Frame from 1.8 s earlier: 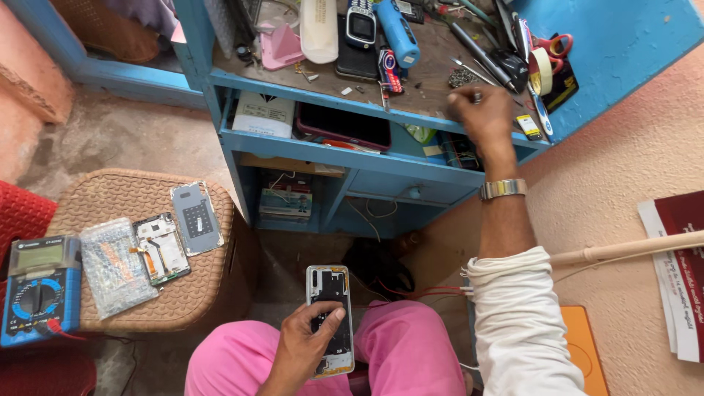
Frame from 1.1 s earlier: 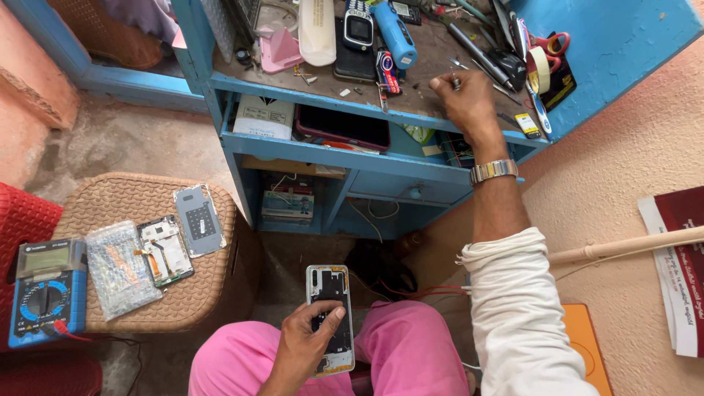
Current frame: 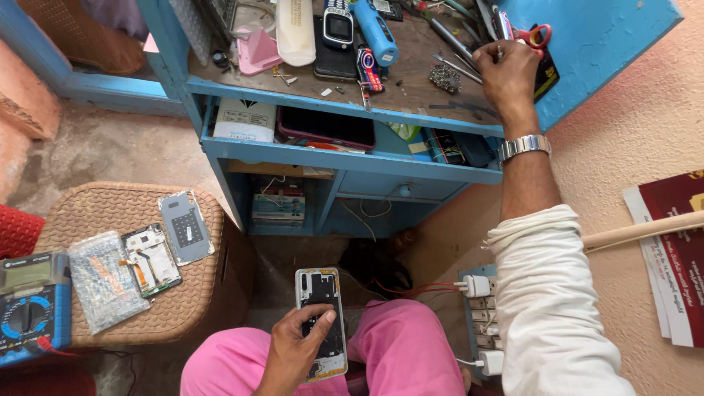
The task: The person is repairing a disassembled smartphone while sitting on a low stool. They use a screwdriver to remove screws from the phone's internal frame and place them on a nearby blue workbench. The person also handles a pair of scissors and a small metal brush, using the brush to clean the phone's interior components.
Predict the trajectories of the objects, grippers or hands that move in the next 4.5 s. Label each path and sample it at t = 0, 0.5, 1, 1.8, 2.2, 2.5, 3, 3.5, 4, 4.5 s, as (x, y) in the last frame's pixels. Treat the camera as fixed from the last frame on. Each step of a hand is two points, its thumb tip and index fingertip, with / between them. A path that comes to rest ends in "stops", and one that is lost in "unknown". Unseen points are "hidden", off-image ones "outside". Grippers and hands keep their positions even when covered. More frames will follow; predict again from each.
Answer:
small metal screwdriver: (497, 53) (471, 71) (467, 80) (448, 70) (489, 60) (468, 51) (489, 40) (443, 23) (279, 61) (242, 56)
right hand: (475, 55)/(477, 53) (449, 89)/(462, 69) (447, 95)/(461, 81) (437, 71)/(443, 67) (463, 57)/(465, 58) (441, 48)/(443, 47) (462, 44)/(470, 43) (422, 22)/(421, 17) (259, 65)/(255, 59) (232, 63)/(226, 55)

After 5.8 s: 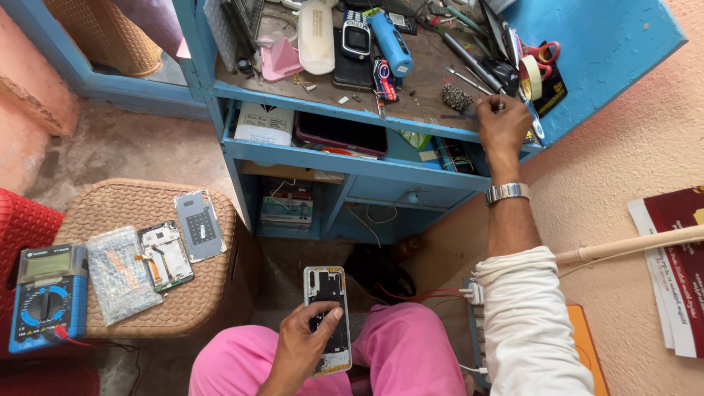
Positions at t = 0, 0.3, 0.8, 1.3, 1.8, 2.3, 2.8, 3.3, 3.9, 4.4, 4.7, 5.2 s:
opened smartphone with exposed frame: (327, 319) (327, 318) (330, 317) (329, 317) (327, 316) (327, 319) (326, 318) (328, 318) (330, 301) (329, 313) stops
small metal screwdriver: (499, 106) (505, 96) (377, 81) (354, 73) (457, 135) (477, 96) (482, 102) (511, 92) hidden hidden hidden hidden
magnet covered in tiny screws: (455, 98) (455, 98) (455, 98) (455, 98) (455, 98) (451, 89) (459, 96) (473, 99) stops
right hand: (479, 98)/(483, 99) (479, 87)/(479, 88) (355, 85)/(357, 84) (337, 74)/(338, 70) (435, 125)/(437, 124) (456, 99)/(466, 87) (466, 105)/(473, 97) (488, 95)/(494, 92) (468, 73)/(471, 66) (465, 63)/(473, 59) (469, 70)/(472, 63) (473, 67)/(471, 59)

